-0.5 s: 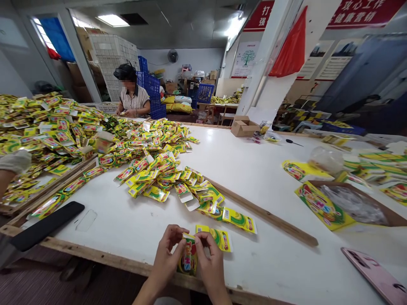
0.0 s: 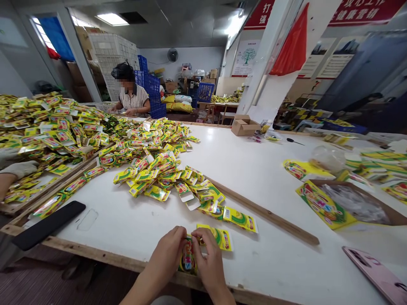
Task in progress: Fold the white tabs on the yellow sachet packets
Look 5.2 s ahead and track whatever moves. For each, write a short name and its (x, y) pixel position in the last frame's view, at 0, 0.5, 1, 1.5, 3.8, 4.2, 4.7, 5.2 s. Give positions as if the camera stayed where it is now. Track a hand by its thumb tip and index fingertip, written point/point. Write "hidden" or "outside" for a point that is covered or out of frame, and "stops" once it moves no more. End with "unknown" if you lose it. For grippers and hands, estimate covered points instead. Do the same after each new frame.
left hand: (181, 238)/(187, 242) (183, 238)/(186, 241) (188, 235)/(188, 234) (188, 238)/(189, 231) unknown
right hand: (195, 236)/(191, 237) (193, 232)/(189, 237) (193, 232)/(190, 236) (194, 238)/(187, 236) (201, 243)/(190, 237) (197, 250)/(198, 233) unknown

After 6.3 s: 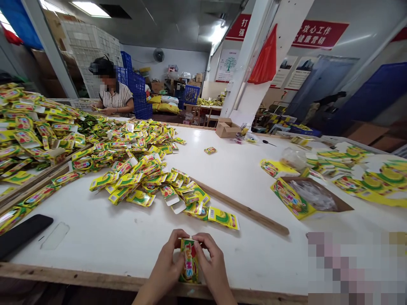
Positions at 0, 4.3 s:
long wooden stick: (242, 207) (203, 158)
left hand: (188, 250)/(190, 240) (122, 159)/(107, 155)
right hand: (197, 242)/(192, 240) (212, 165)/(213, 166)

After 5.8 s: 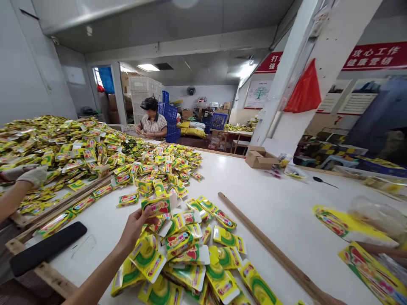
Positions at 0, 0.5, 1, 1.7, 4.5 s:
yellow sachet packet: (158, 206) (181, 253) outside outside hidden
left hand: (152, 206)/(157, 211) (166, 250)/(169, 267) outside outside/(204, 298) (182, 271)/(188, 253)

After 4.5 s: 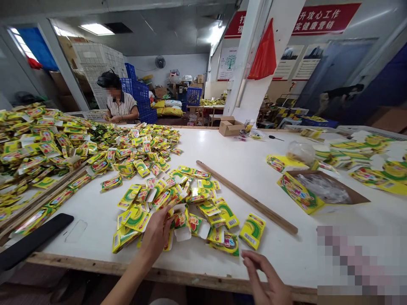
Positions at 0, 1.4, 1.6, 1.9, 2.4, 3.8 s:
yellow sachet packet: (179, 218) (194, 254) (196, 254) (195, 256) hidden hidden
yellow sachet packet: hidden (180, 219) (180, 219) (180, 219) (180, 219) (197, 252)
left hand: (169, 219)/(172, 207) (194, 239)/(196, 237) (194, 238)/(196, 238) (192, 248)/(195, 246) (192, 250)/(196, 249) (196, 246)/(199, 241)
right hand: (245, 261)/(243, 254) (200, 239)/(199, 238) (201, 238)/(199, 239) (202, 249)/(199, 246) unknown

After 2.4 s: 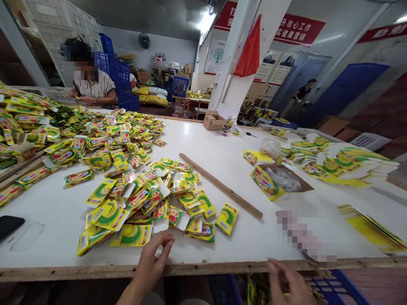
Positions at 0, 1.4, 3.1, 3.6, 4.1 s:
yellow sachet packet: (161, 215) (175, 246) hidden hidden hidden
yellow sachet packet: (178, 219) (178, 219) (159, 217) (167, 225) (174, 246)
left hand: (171, 243)/(175, 241) (175, 238)/(179, 233) (159, 224)/(166, 213) (159, 217)/(163, 218) (166, 239)/(168, 229)

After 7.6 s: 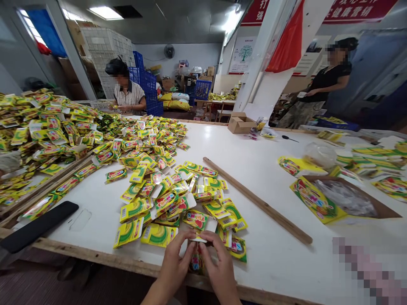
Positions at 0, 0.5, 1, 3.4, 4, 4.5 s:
yellow sachet packet: (128, 231) (128, 231) (128, 231) (144, 228) (198, 253) (198, 255)
left hand: (193, 243)/(197, 237) (195, 241)/(196, 235) (196, 238)/(197, 237) (140, 232)/(135, 219) (194, 242)/(197, 236) (192, 241)/(196, 235)

